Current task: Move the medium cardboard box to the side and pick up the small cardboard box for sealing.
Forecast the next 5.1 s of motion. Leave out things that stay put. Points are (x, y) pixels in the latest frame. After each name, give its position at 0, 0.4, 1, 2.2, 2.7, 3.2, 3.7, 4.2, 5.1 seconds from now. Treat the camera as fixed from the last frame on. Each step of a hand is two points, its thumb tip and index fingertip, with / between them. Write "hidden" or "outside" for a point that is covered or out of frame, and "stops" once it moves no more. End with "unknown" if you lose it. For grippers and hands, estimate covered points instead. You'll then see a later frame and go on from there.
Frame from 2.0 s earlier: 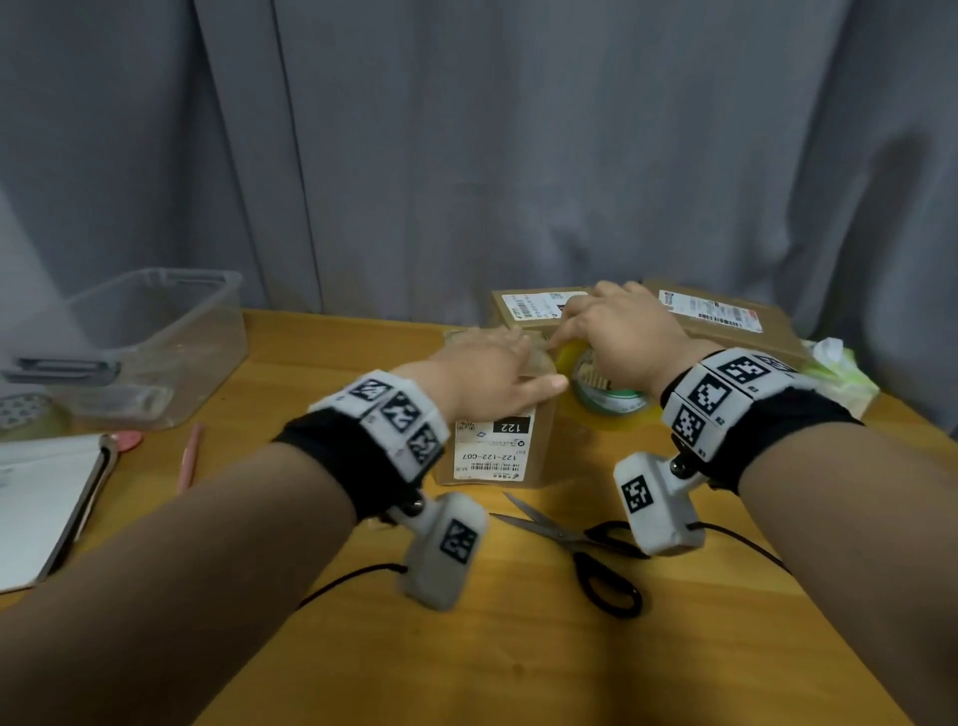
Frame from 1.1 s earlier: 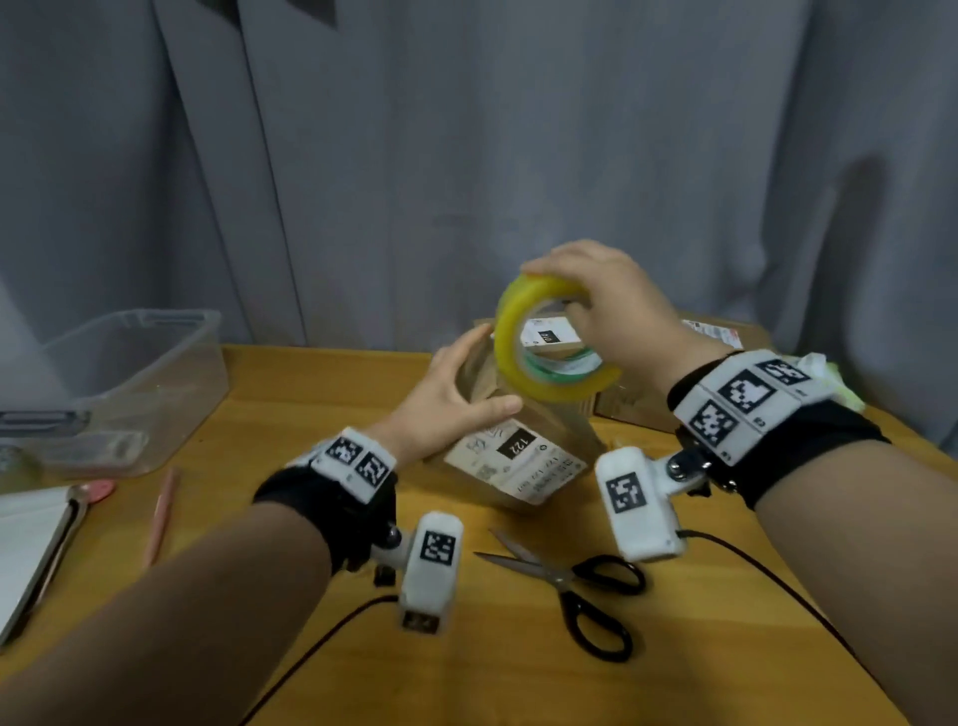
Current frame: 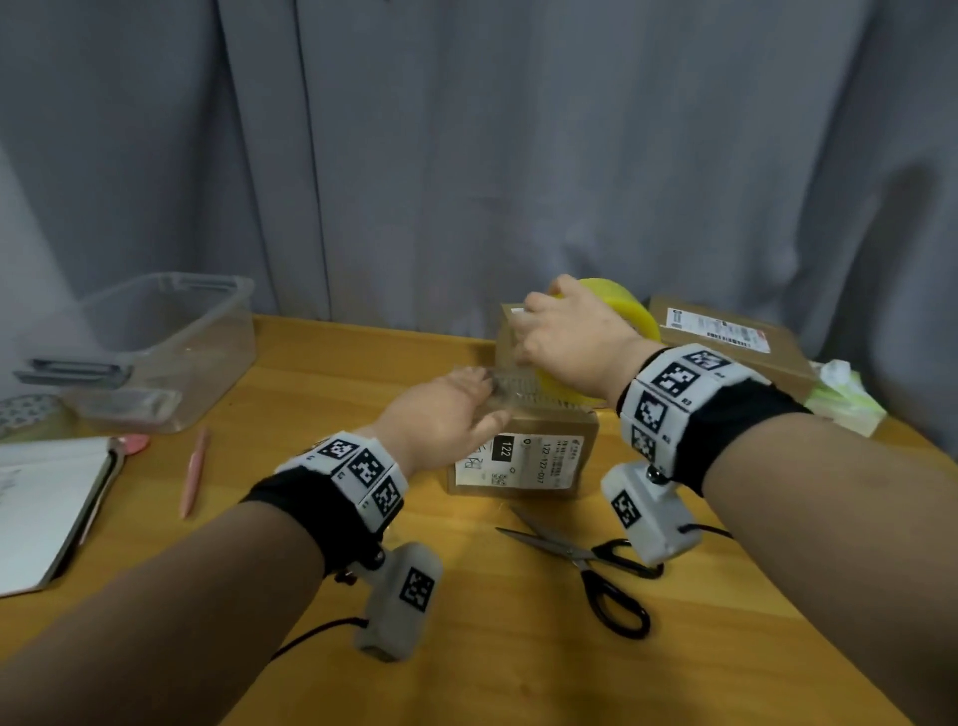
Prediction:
small cardboard box with white label: (521, 445) (532, 444) (559, 435) (474, 399) (479, 396) (565, 471) stops
yellow packing tape roll: (602, 338) (594, 357) (660, 437) (477, 489) (477, 489) (498, 528) (459, 560) (421, 564) (440, 521)
black-handled scissors: (584, 561) (584, 561) (584, 561) (584, 561) (584, 561) (593, 607) (618, 597) (565, 405) (519, 400)
left hand: (507, 411)/(495, 367) (539, 438)/(510, 376) (576, 454)/(559, 368) (465, 404)/(476, 378) (470, 378)/(454, 361) (520, 445)/(452, 390) (492, 468)/(457, 419) (454, 461)/(458, 428) (501, 457)/(490, 436)
right hand: (531, 348)/(511, 353) (566, 332)/(524, 302) (625, 398)/(577, 373) (476, 396)/(474, 372) (479, 397)/(478, 382) (583, 572)/(583, 538) (620, 585)/(598, 540) (531, 420)/(557, 380) (525, 414)/(550, 383)

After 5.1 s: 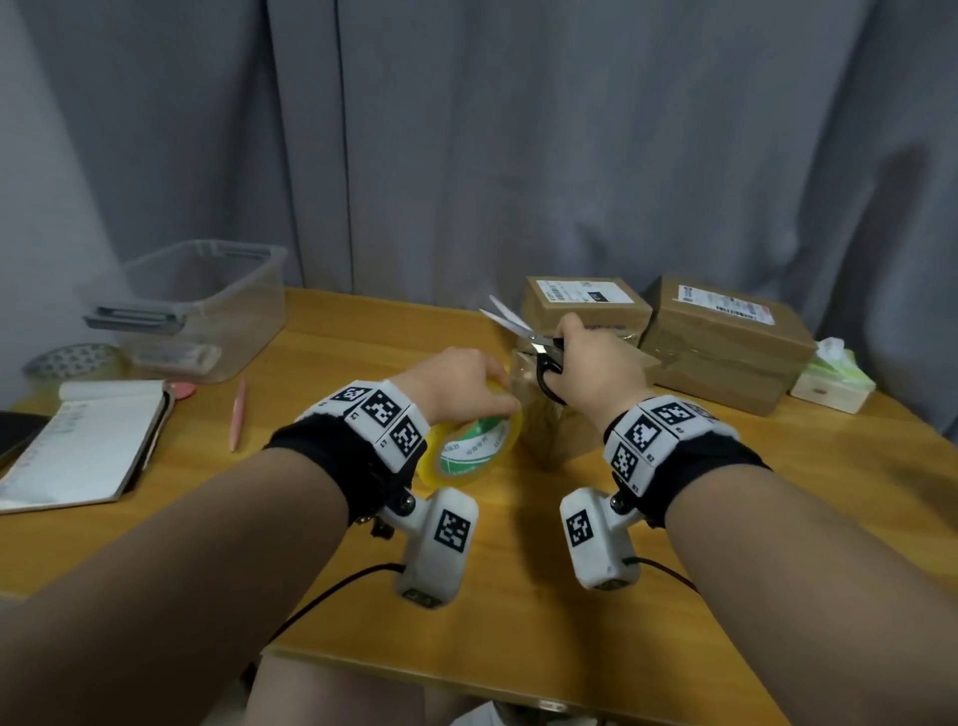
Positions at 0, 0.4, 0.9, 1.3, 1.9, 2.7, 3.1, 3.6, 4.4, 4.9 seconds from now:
small cardboard box with white label: (558, 410) (558, 410) (558, 410) (558, 410) (558, 410) (558, 410) (558, 410) (558, 410) (558, 410) (592, 364)
yellow packing tape roll: (470, 437) (475, 434) (472, 444) (471, 433) (470, 421) (460, 452) (483, 462) (498, 466) (485, 514) (472, 502)
black-handled scissors: (537, 346) (565, 333) (604, 467) (566, 425) (562, 421) (559, 476) stops
left hand: (519, 399)/(508, 384) (522, 398)/(511, 385) (517, 402)/(500, 379) (511, 364)/(493, 379) (504, 380)/(485, 385) (500, 379)/(497, 382) (529, 405)/(532, 398) (546, 394)/(536, 404) (563, 467)/(538, 462) (549, 355)/(506, 318)
right hand: (540, 366)/(563, 339) (538, 352)/(569, 333) (575, 459)/(590, 495) (537, 419)/(555, 456) (535, 421)/(560, 445) (589, 446)/(578, 434) (536, 408)/(539, 421) (549, 405)/(566, 384) (595, 411)/(590, 423) (573, 344)/(561, 333)

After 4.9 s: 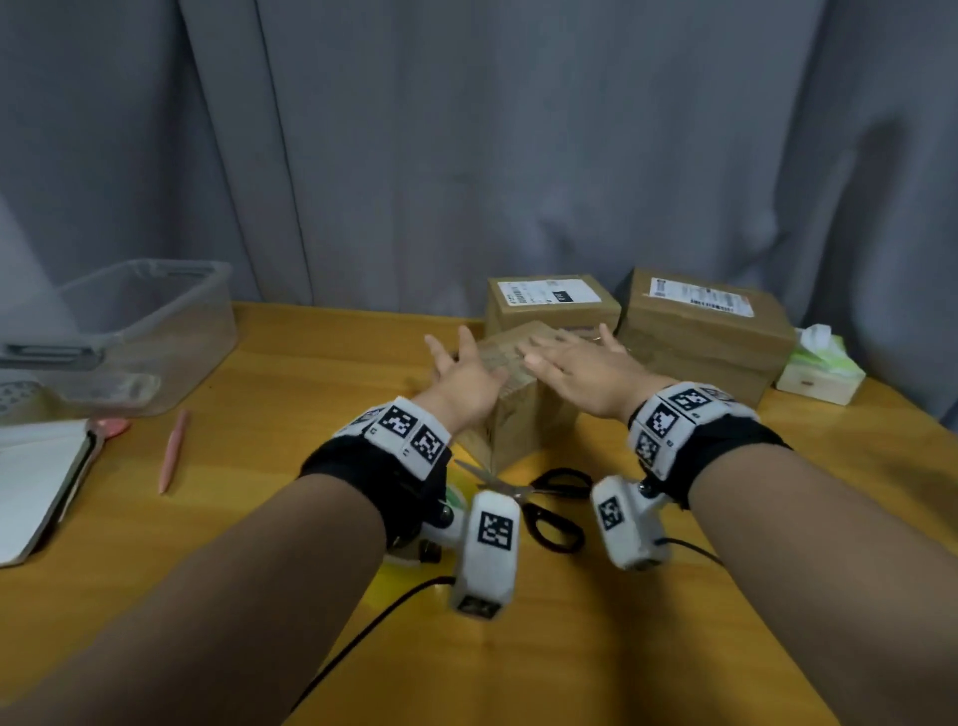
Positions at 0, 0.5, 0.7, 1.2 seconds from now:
small cardboard box with white label: (519, 394) (479, 357) (437, 324) (406, 307)
left hand: (505, 367)/(460, 328) (440, 342)/(426, 315) (393, 283)/(364, 275) (394, 300)/(365, 275)
right hand: (529, 355)/(520, 341) (515, 350)/(525, 336) (485, 292)/(513, 302) (429, 317)/(459, 279)

